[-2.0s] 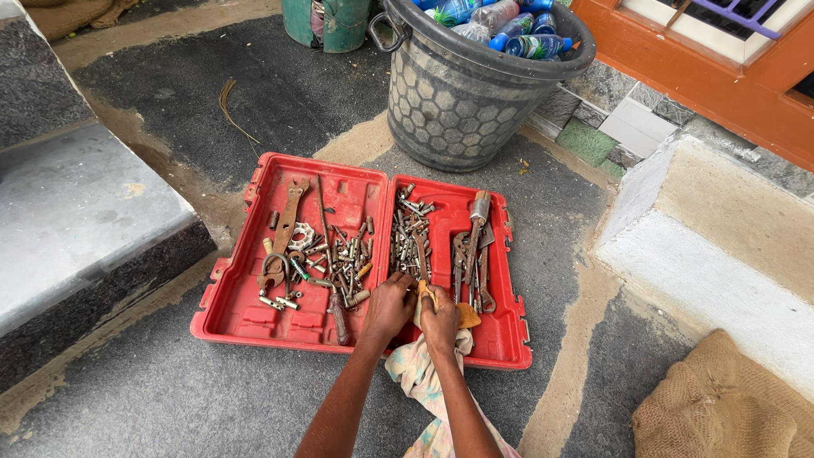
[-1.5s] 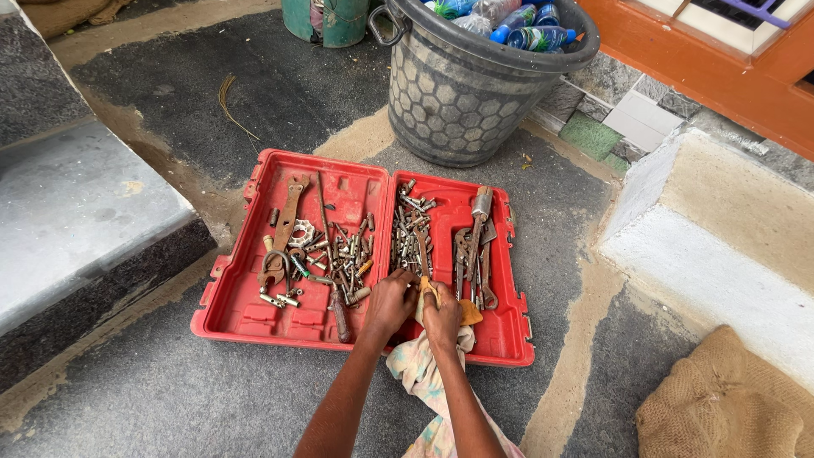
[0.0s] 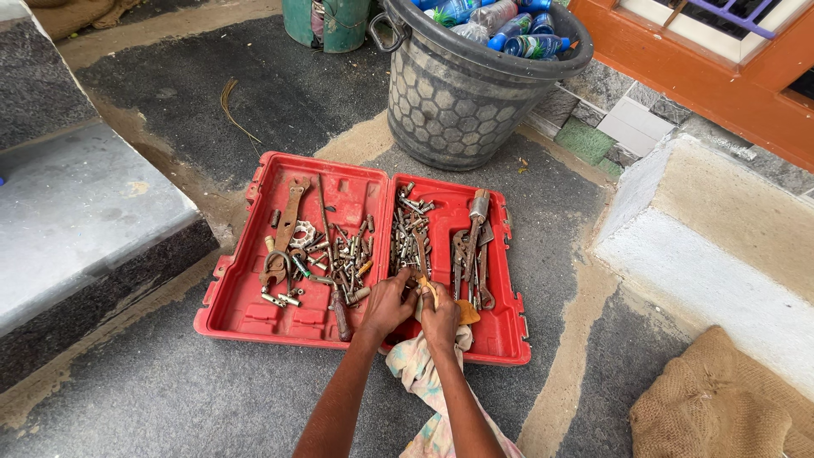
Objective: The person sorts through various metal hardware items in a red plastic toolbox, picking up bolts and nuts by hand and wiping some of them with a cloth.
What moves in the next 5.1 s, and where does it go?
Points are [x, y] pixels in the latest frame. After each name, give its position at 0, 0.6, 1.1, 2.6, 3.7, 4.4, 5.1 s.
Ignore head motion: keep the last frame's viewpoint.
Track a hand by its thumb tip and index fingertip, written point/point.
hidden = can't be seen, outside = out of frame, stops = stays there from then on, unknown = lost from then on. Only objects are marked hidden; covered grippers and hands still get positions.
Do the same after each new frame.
yellow-orange wiping cloth: [440, 300] [441, 301] [442, 301] [437, 295] [445, 304] [436, 300] [452, 315]
small metal socket bit: [416, 288] [417, 288] [415, 286] [412, 281] [418, 288] [334, 256] hidden
left hand: [415, 291]/[415, 276] [419, 290]/[420, 279] [417, 290]/[418, 280] [409, 283]/[413, 276] [414, 292]/[412, 286] [334, 258]/[335, 252] [378, 307]/[383, 297]
right hand: [428, 290]/[428, 285] [428, 290]/[428, 287] [427, 287]/[425, 287] [424, 281]/[426, 272] [428, 301]/[428, 286] [424, 293]/[427, 285] [463, 302]/[465, 297]

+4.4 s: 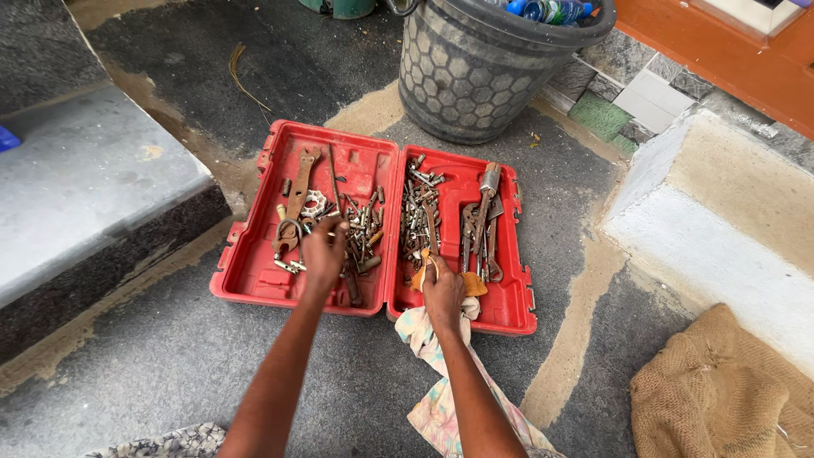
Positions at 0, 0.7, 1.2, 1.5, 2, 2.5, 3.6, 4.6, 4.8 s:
yellow-orange wiping cloth: [443, 274] [458, 289] [456, 286] [458, 286] [464, 271] [455, 273] [450, 277] [444, 269] [445, 272]
left hand: [343, 228]/[343, 222] [385, 278]/[390, 268] [396, 268]/[393, 267] [411, 260]/[407, 253] [409, 266]/[416, 258] [414, 273]/[422, 259] [423, 263]/[421, 256] stops
right hand: [431, 266]/[434, 259] [469, 276]/[471, 271] [463, 280]/[467, 274] [465, 278]/[469, 273] [460, 277]/[473, 262] [441, 277]/[444, 259] [432, 281]/[433, 265] [433, 278]/[429, 259] [430, 276]/[427, 254]

